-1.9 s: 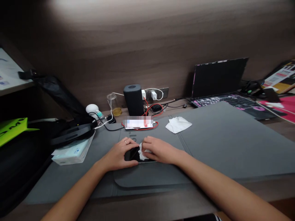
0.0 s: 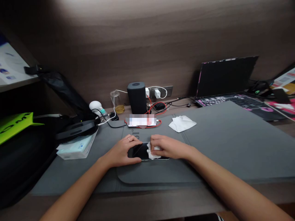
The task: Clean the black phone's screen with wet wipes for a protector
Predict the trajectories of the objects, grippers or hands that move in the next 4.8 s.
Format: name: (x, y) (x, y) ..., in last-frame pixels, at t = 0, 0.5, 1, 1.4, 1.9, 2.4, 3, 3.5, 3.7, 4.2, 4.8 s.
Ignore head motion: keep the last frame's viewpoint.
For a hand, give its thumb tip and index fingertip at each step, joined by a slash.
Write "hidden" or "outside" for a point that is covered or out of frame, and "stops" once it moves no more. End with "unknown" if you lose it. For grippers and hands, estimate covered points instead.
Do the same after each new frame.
crumpled white wet wipe: (153, 152) (154, 153) (151, 150) (151, 151) (141, 155) (147, 156) (143, 155) (138, 155) (140, 154) (141, 153) (158, 152)
right hand: (155, 152)/(156, 154) (154, 152)/(156, 154) (152, 151)/(153, 154) (151, 155)/(150, 156) (147, 160)/(143, 154) (145, 158)/(145, 156) (144, 162)/(142, 154) (144, 165)/(140, 154) (143, 163)/(140, 154) (145, 157)/(140, 154) (162, 151)/(158, 154)

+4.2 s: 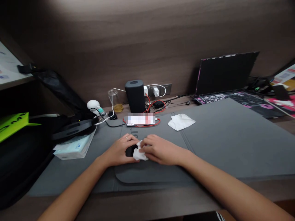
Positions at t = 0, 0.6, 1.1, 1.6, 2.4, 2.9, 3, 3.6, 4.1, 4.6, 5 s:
crumpled white wet wipe: (139, 152) (156, 151) (158, 154) (155, 154) (155, 152) (147, 155) (148, 150) (144, 152) (142, 155) (142, 145) (135, 150)
left hand: (139, 160)/(142, 146) (139, 159)/(143, 144) (139, 159)/(143, 143) (139, 159)/(143, 144) (139, 159)/(143, 144) (139, 159)/(143, 143) (139, 159)/(143, 143) (139, 159)/(143, 144) (139, 159)/(142, 144) (139, 159)/(142, 144) (138, 159)/(142, 140)
right hand: (143, 156)/(138, 153) (160, 149)/(156, 153) (164, 150)/(160, 154) (159, 151)/(158, 154) (159, 151)/(158, 154) (152, 150)/(151, 152) (151, 150)/(149, 152) (148, 151)/(146, 152) (147, 151)/(145, 152) (145, 151)/(142, 152) (139, 162)/(136, 154)

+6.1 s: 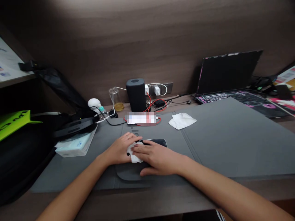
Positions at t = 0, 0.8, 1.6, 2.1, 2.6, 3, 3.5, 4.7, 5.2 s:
crumpled white wet wipe: (135, 153) (144, 150) (148, 149) (148, 152) (151, 148) (151, 138) (154, 149) (158, 131) (135, 163)
clear screen protector: (145, 149) (145, 149) (145, 149) (145, 149) (145, 149) (145, 149) (145, 149) (148, 134) (148, 131)
left hand: (138, 157)/(143, 139) (140, 157)/(143, 140) (141, 159)/(144, 141) (141, 159)/(144, 142) (140, 159)/(144, 145) (140, 157)/(143, 146) (140, 157)/(143, 145) (135, 140)/(141, 135) (133, 136)/(137, 128)
right hand: (142, 171)/(133, 154) (148, 160)/(140, 155) (149, 167)/(149, 157) (150, 163)/(153, 157) (151, 156)/(152, 156) (151, 142)/(151, 144) (156, 157)/(156, 153) (164, 135)/(156, 135) (140, 173)/(133, 158)

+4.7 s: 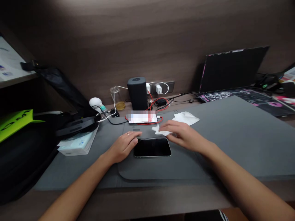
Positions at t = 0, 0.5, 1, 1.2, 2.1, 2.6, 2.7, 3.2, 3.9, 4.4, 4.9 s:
crumpled white wet wipe: (160, 130) (138, 162) (137, 162) (141, 155) (150, 145) (153, 152) (155, 146) (154, 155) (161, 150) (162, 154) (164, 148)
left hand: (137, 139)/(143, 135) (135, 135)/(139, 128) (138, 139)/(140, 129) stops
right hand: (167, 134)/(159, 134) (143, 173)/(136, 157) (142, 169)/(135, 154) (146, 157)/(136, 152) (150, 150)/(148, 152) (156, 150)/(153, 151) (156, 148)/(153, 150) (159, 152)/(156, 154) (163, 149)/(161, 153) stops

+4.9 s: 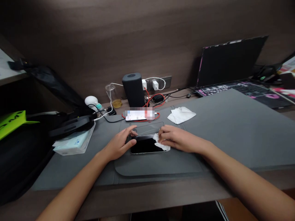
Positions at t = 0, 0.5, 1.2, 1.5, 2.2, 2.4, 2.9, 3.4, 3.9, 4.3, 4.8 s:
crumpled white wet wipe: (161, 144) (163, 147) (162, 141) (160, 143) (151, 146) (147, 149) (143, 156) (142, 155) (141, 153) (137, 154) (136, 149)
left hand: (136, 140)/(137, 127) (137, 143)/(138, 127) (137, 144)/(138, 126) (138, 144)/(138, 126) (139, 146)/(138, 125) (139, 146)/(138, 125) (139, 146)/(138, 126) (138, 143)/(138, 125) (136, 141)/(138, 125) (133, 139)/(138, 126) (133, 140)/(138, 126)
right hand: (160, 146)/(158, 148) (162, 147)/(161, 150) (161, 142)/(161, 146) (158, 144)/(158, 148) (153, 151)/(147, 147) (151, 151)/(144, 148) (149, 150)/(141, 148) (144, 166)/(136, 150) (144, 172)/(135, 146) (140, 174)/(131, 148) (136, 170)/(129, 144)

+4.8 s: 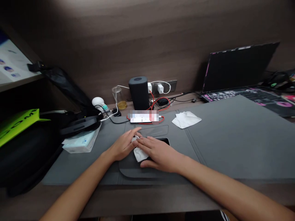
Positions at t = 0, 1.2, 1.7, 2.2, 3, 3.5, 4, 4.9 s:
crumpled white wet wipe: (139, 151) (140, 162) (143, 160) (164, 157) (175, 136) (169, 144) (168, 147) (164, 131)
clear screen protector: (154, 131) (154, 132) (153, 131) (153, 133) (152, 136) (152, 145) stops
right hand: (139, 173)/(133, 147) (141, 174)/(133, 152) (145, 174)/(138, 153) (168, 167)/(158, 150) (165, 126)/(164, 129) (160, 154)/(158, 137) (159, 158)/(156, 139) (169, 130)/(160, 123)

